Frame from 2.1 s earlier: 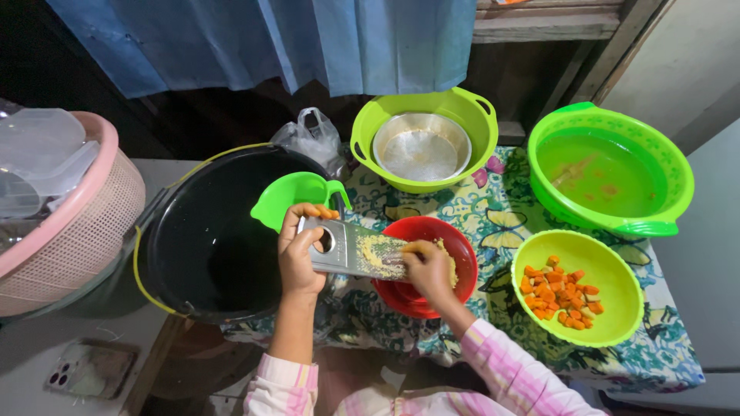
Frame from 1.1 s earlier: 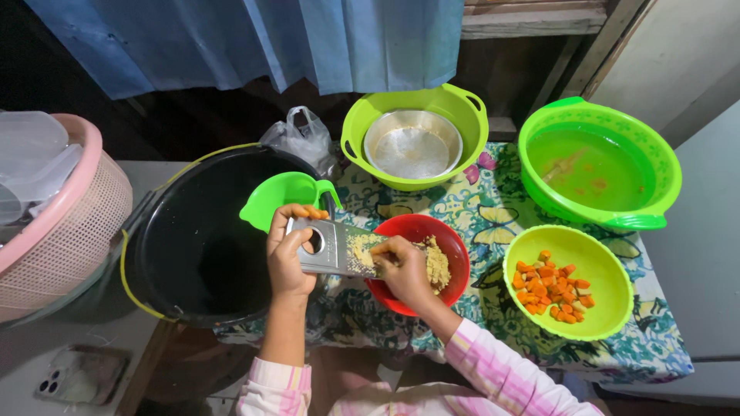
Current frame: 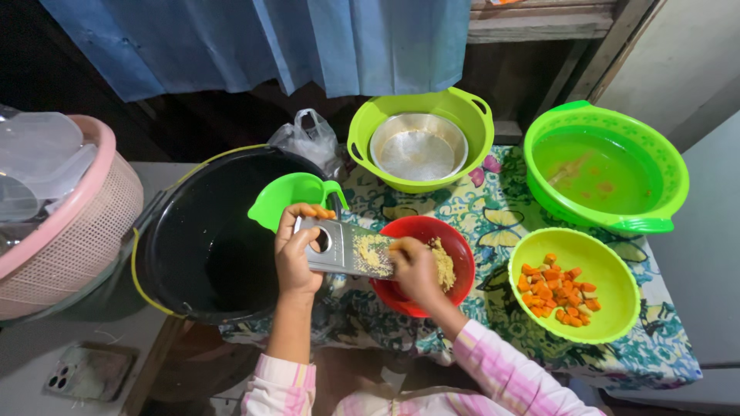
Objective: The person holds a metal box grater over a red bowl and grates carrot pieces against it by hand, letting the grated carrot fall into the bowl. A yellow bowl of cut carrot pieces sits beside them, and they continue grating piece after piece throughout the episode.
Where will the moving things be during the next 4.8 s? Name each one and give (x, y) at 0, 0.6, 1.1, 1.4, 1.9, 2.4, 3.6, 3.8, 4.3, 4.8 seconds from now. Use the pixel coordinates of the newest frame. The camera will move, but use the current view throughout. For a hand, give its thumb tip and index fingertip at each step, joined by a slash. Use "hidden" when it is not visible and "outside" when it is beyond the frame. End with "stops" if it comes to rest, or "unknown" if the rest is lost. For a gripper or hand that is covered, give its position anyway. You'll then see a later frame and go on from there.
small yellowish root piece: (391, 250) (380, 253) (390, 251) (389, 253) (411, 254) (392, 257) (401, 259) (412, 256) hidden hidden
right hand: (390, 250)/(388, 244) (383, 254)/(384, 249) (389, 251)/(389, 251) (394, 257)/(390, 252) (408, 254)/(405, 250) (396, 260)/(391, 253) (400, 255)/(399, 254) (410, 255)/(408, 253) (379, 270)/(372, 258) (403, 250)/(396, 233)

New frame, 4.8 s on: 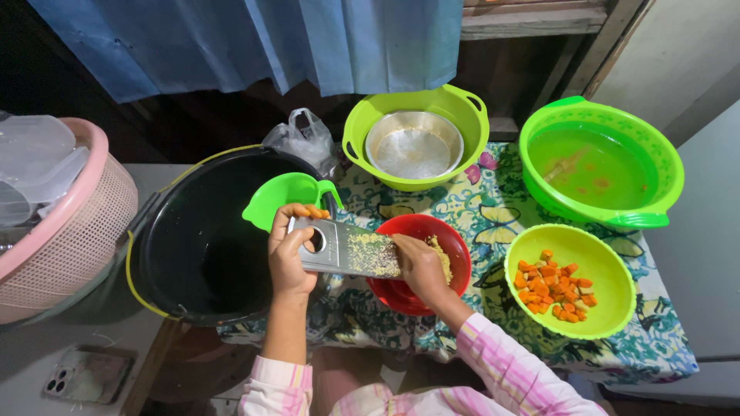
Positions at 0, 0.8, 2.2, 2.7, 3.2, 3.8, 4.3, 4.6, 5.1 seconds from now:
small yellowish root piece: hidden hidden hidden hidden (433, 256) (412, 253) (406, 244) (396, 240) hidden
left hand: (309, 233)/(306, 212) (281, 234)/(276, 211) (295, 235)/(289, 212) (296, 235)/(290, 212) (303, 235)/(298, 212) (315, 232)/(311, 211) stops
right hand: (400, 249)/(392, 232) (548, 272)/(547, 271) (465, 319)/(464, 314) (460, 307)/(461, 304) (441, 263)/(433, 254) (414, 257)/(411, 249) (408, 247)/(407, 242) (398, 247)/(395, 245) (436, 243)/(426, 231)

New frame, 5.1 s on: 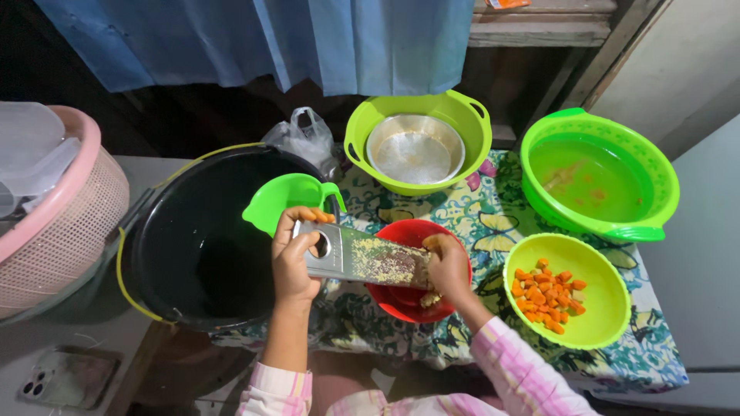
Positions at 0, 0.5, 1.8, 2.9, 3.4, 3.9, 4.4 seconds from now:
flat metal grater: (360, 257) (357, 258) (421, 241) (427, 244) (365, 247) (356, 254) (350, 251)
small yellowish root piece: hidden hidden hidden hidden (420, 280) (411, 257) (401, 253)
left hand: (315, 237)/(312, 216) (310, 240)/(306, 219) (414, 172)/(415, 169) (426, 167)/(422, 160) (326, 195)/(332, 187) (303, 222)/(306, 204) (307, 226)/(307, 206)
right hand: (435, 250)/(425, 237) (395, 250)/(380, 250) (362, 255)/(372, 247) (371, 269)/(381, 262) (420, 284)/(417, 277) (406, 255)/(407, 254) (397, 252)/(398, 251)

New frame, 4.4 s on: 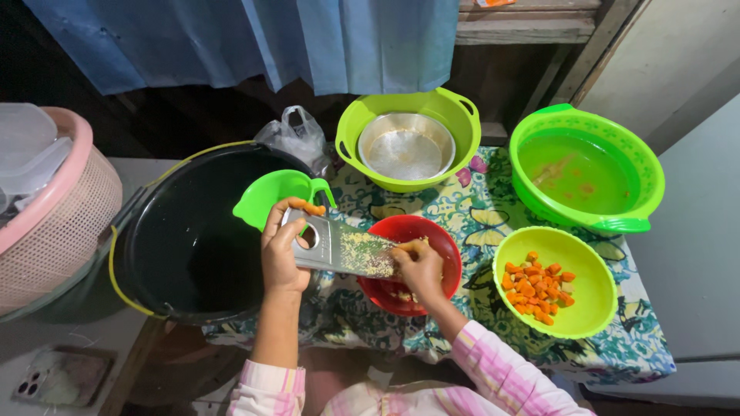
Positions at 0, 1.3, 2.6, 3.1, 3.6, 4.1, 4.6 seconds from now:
flat metal grater: (342, 246) (346, 249) (347, 250) (335, 255) (329, 256) (341, 254) (346, 249)
left hand: (300, 222)/(300, 202) (296, 224)/(298, 204) (294, 226)/(294, 205) (276, 230)/(280, 209) (270, 233)/(275, 212) (284, 230)/(286, 207) (295, 224)/(296, 202)
right hand: (390, 247)/(391, 246) (395, 247)/(396, 246) (443, 252)/(435, 237) (542, 175)/(550, 168) (549, 188)/(552, 183) (541, 181)/(534, 169) (425, 267)/(431, 256)

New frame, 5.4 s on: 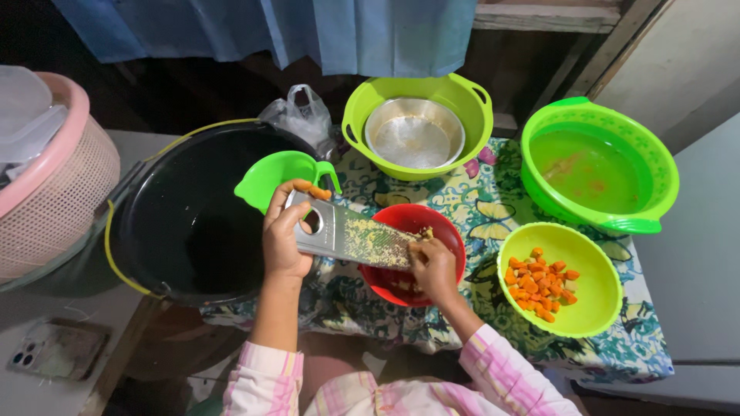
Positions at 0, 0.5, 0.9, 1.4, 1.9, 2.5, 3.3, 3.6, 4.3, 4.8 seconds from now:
small yellowish root piece: (413, 245) (407, 240) (408, 241) (389, 236) (368, 238) (376, 238) (362, 247) (398, 244) (382, 239) (403, 238)
right hand: (409, 249)/(407, 239) (403, 239)/(401, 234) (402, 237)/(401, 232) (389, 239)/(388, 232) (374, 243)/(372, 235) (381, 244)/(379, 236) (370, 253)/(367, 246) (394, 244)/(393, 241) (384, 241)/(382, 236) (400, 235)/(398, 231)

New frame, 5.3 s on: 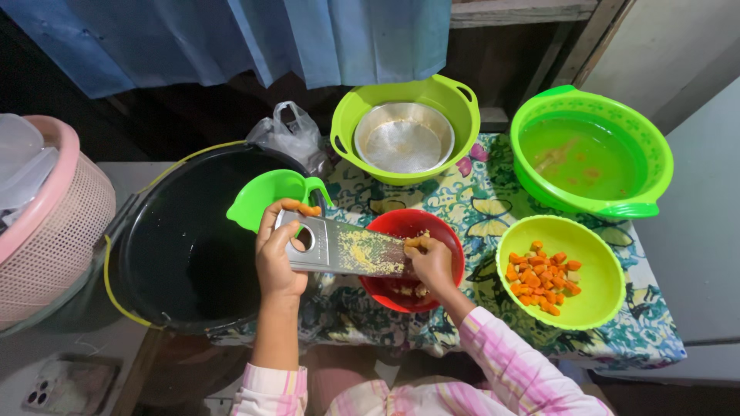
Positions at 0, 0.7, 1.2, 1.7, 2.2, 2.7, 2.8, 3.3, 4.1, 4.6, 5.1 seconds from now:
small yellowish root piece: (408, 244) (386, 246) (372, 244) (363, 244) (355, 245) (353, 242) (370, 239) (380, 239) (357, 246) (357, 252) (362, 257)
right hand: (403, 244)/(402, 239) (384, 249)/(384, 242) (374, 246)/(372, 239) (368, 251)/(366, 243) (364, 251)/(360, 243) (361, 249)/(359, 241) (373, 241)/(371, 235) (380, 240)/(379, 234) (362, 251)/(360, 243) (361, 257)/(360, 248) (367, 263)/(364, 255)

